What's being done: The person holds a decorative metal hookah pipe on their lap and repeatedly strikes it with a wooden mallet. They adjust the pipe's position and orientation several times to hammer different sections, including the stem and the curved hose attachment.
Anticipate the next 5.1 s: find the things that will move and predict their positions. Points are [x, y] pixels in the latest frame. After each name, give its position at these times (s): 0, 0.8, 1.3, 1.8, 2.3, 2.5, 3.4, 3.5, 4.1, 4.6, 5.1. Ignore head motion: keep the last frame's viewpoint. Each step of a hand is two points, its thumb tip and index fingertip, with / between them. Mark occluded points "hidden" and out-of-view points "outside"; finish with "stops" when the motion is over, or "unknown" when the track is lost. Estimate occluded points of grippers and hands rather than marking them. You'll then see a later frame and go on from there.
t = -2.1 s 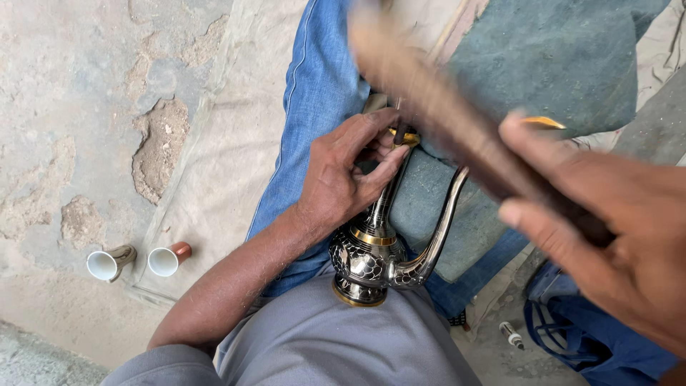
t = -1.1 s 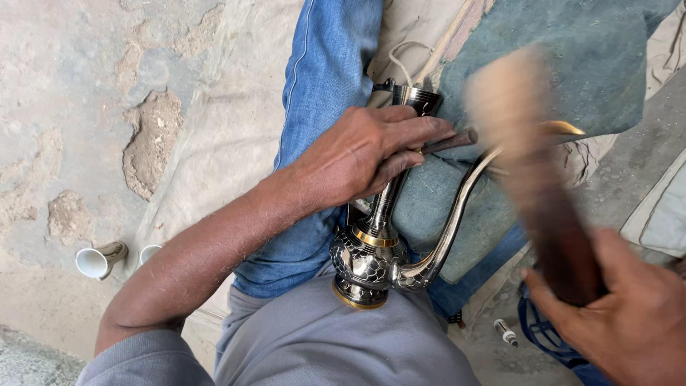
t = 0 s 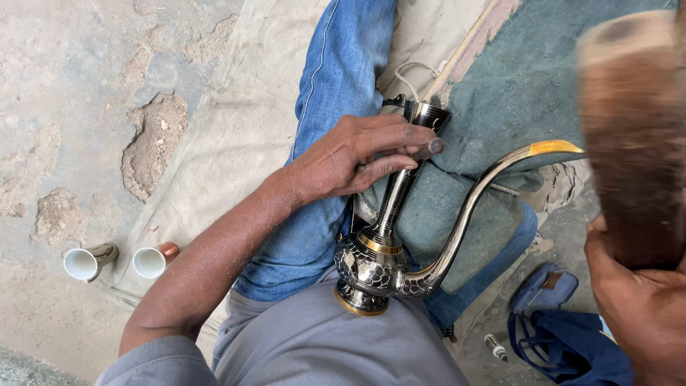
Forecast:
engraved black and gold metal hookah-like vessel: [384, 228] [384, 228] [384, 228] [384, 228] [381, 228] [379, 215] [378, 242] [378, 242] [368, 235] [304, 223] [357, 295]
wooden mallet stick: [635, 145] [520, 71] [555, 60] [523, 100] [530, 240] [524, 237] [510, 229] [517, 246] [483, 237] [485, 274] [531, 312]
small metal chisel: [426, 150] [405, 128] [392, 130] [391, 131] [438, 257] [404, 239] [381, 188] [391, 178] [373, 211] [251, 234] [370, 245]
left hand: [416, 167]/[436, 136] [407, 161]/[403, 115] [403, 159]/[388, 120] [401, 159]/[386, 124] [428, 271]/[441, 261] [402, 255]/[410, 257] [378, 212]/[385, 185] [386, 204]/[394, 178] [373, 228]/[379, 231] [268, 256]/[272, 250] [351, 275]/[357, 274]
right hand: [594, 225]/[615, 218] [594, 164]/[601, 101] [574, 124]/[581, 96] [596, 156]/[611, 107] [498, 244]/[510, 233] [488, 243]/[492, 235] [474, 245]/[478, 242] [485, 253]/[491, 248] [423, 280]/[445, 258] [438, 277]/[454, 274] [450, 310]/[491, 283]

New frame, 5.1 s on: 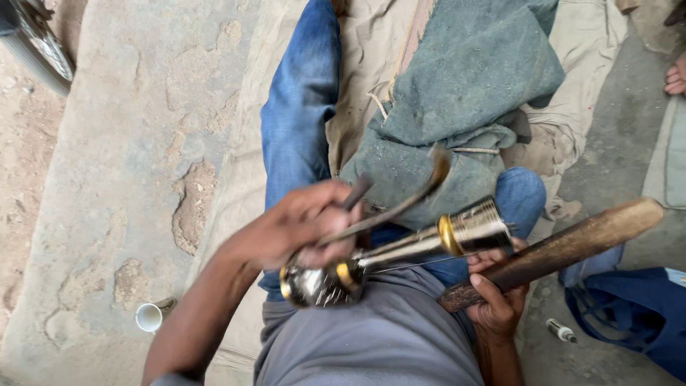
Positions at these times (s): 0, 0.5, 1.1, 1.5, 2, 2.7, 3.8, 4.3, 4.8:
engraved black and gold metal hookah-like vessel: [370, 261] [408, 245] [424, 256] [409, 256] [402, 249] stops
wooden mallet stick: [554, 252] [545, 263] [550, 227] [595, 292] [565, 272] [617, 247] [567, 234] [566, 249] [609, 292]
small metal chisel: [354, 197] [406, 157] [429, 187] [399, 173] [430, 186] [478, 199] [445, 215] [456, 228] [462, 244]
left hand: [344, 223]/[352, 226] [408, 161]/[413, 168] [427, 195]/[438, 200] [402, 182]/[409, 188] [425, 196]/[431, 181] [462, 220]/[487, 198] [429, 237]/[449, 211] [434, 246]/[460, 224] [431, 255]/[466, 241]
right hand: [476, 273]/[507, 237] [495, 272]/[528, 250] [488, 242]/[525, 222] [512, 283]/[555, 271] [512, 277]/[536, 257] [540, 283]/[563, 266] [563, 282]/[582, 263] [550, 295]/[564, 301] [532, 317]/[548, 314]

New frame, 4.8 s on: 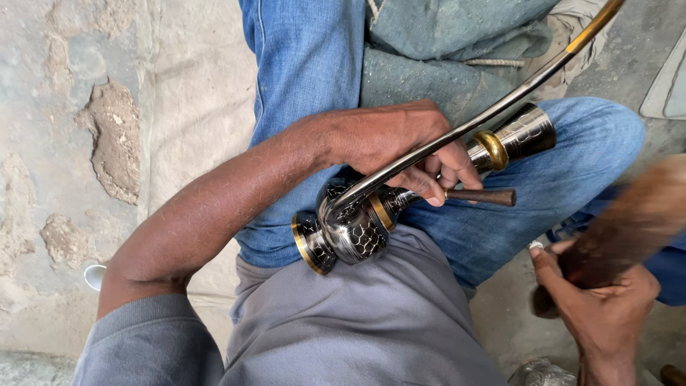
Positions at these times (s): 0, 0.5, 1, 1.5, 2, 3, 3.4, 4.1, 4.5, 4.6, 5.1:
wooden mallet stick: [622, 231] [547, 231] [541, 219] [631, 181] [630, 162] [588, 117] [575, 111] outside [663, 167] [645, 167] outside
small metal chisel: [478, 195] [475, 203] [473, 184] [467, 140] [470, 153] [452, 127] [447, 127] [464, 99] [513, 126] [548, 202] [516, 124]
left hand: [438, 209]/[484, 191] [434, 210]/[478, 196] [438, 198]/[470, 178] [444, 177]/[460, 149] [445, 182]/[480, 151] [438, 164]/[456, 131] [435, 163]/[448, 132] [442, 137]/[464, 109] [486, 144]/[506, 115] [489, 192]/[527, 169] [456, 156]/[495, 123]
right hand: [531, 255]/[548, 251] [523, 251]/[542, 243] [510, 254]/[526, 245] [554, 239]/[591, 202] [607, 231]/[646, 192] [616, 181]/[618, 135] [609, 163]/[600, 118] [655, 158]/[670, 136] [572, 225]/[601, 189] [560, 222]/[590, 183] [596, 228]/[626, 206]

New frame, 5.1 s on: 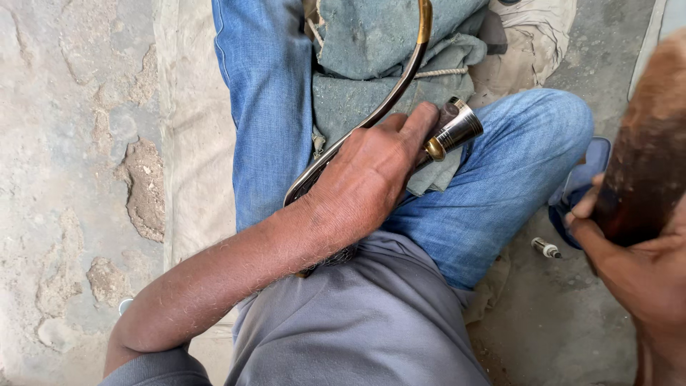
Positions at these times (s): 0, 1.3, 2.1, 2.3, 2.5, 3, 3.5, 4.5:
wooden mallet stick: [648, 145] [563, 205] [603, 145] [586, 78] [556, 62] [472, 67] [638, 40] [599, 105]
small metal chisel: [445, 116] [469, 180] [408, 112] [410, 108] [411, 107] [411, 110] [397, 99] [418, 113]
left hand: [402, 152]/[425, 117] [411, 162]/[465, 166] [395, 134]/[414, 109] [409, 145]/[418, 113] [408, 141]/[417, 109] [407, 149]/[408, 126] [397, 125]/[407, 99] [388, 154]/[402, 114]
right hand: [573, 211]/[595, 183] [527, 226]/[546, 225] [545, 205]/[563, 175] [578, 165]/[588, 140] [598, 122]/[598, 97] [546, 79]/[525, 57] [569, 97]/[583, 43] [590, 188]/[604, 161]

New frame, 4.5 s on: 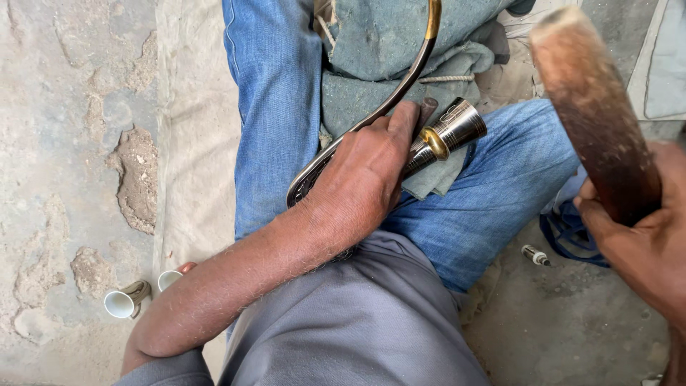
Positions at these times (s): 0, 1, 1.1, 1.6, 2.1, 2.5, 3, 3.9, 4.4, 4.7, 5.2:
wooden mallet stick: [596, 118] [622, 162] [533, 193] [539, 218] [622, 186] [568, 96] [513, 47] [596, 33] [631, 140] [636, 146] [642, 165]
small metal chisel: [424, 116] [458, 159] [458, 164] [457, 195] [318, 19] [400, 116] [401, 119] [363, 90] [426, 131] stops
left hand: [393, 155]/[410, 116] [403, 167]/[456, 141] [404, 165]/[461, 144] [424, 174]/[465, 181] [341, 65]/[346, 35] [396, 147]/[408, 123] [398, 149]/[410, 126] [373, 114]/[374, 89] [384, 170]/[411, 132] [384, 167]/[407, 127] [394, 165]/[419, 121]
right hand: [584, 197]/[599, 171] [555, 214]/[573, 204] [549, 219]/[569, 212] [531, 222]/[544, 226] [534, 217]/[556, 205] [568, 168]/[581, 146] [553, 117]/[555, 81] [561, 101]/[570, 65] [560, 175]/[593, 134] [556, 185]/[572, 191] [569, 171]/[595, 148]

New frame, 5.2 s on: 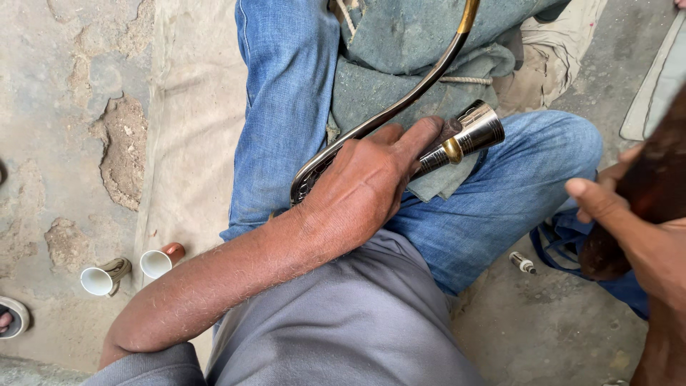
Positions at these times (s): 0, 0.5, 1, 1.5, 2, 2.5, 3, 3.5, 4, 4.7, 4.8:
wooden mallet stick: [648, 188] [538, 166] [552, 191] [584, 270] [611, 192] [578, 76] [538, 19] [667, 59] [637, 181] [653, 202] [594, 182]
small metal chisel: [446, 132] [452, 135] [461, 164] [459, 207] [397, 91] [406, 117] [407, 114] [348, 64] [454, 145] [444, 134] [443, 141]
left hand: [407, 166]/[440, 123] [405, 166]/[437, 134] [394, 177]/[457, 146] [426, 189]/[458, 193] [391, 117]/[415, 89] [412, 156]/[427, 114] [404, 152]/[420, 115] [368, 84]/[360, 61] [407, 157]/[447, 131] [394, 156]/[431, 126] [392, 157]/[436, 121]
right hand: [576, 187]/[604, 166] [546, 217]/[565, 205] [531, 228]/[551, 224] [502, 248]/[528, 252] [544, 224]/[574, 205] [588, 162]/[595, 100] [565, 114]/[536, 65] [603, 96]/[630, 62] [556, 239]/[599, 222] [561, 238]/[593, 203] [544, 256]/[570, 226]

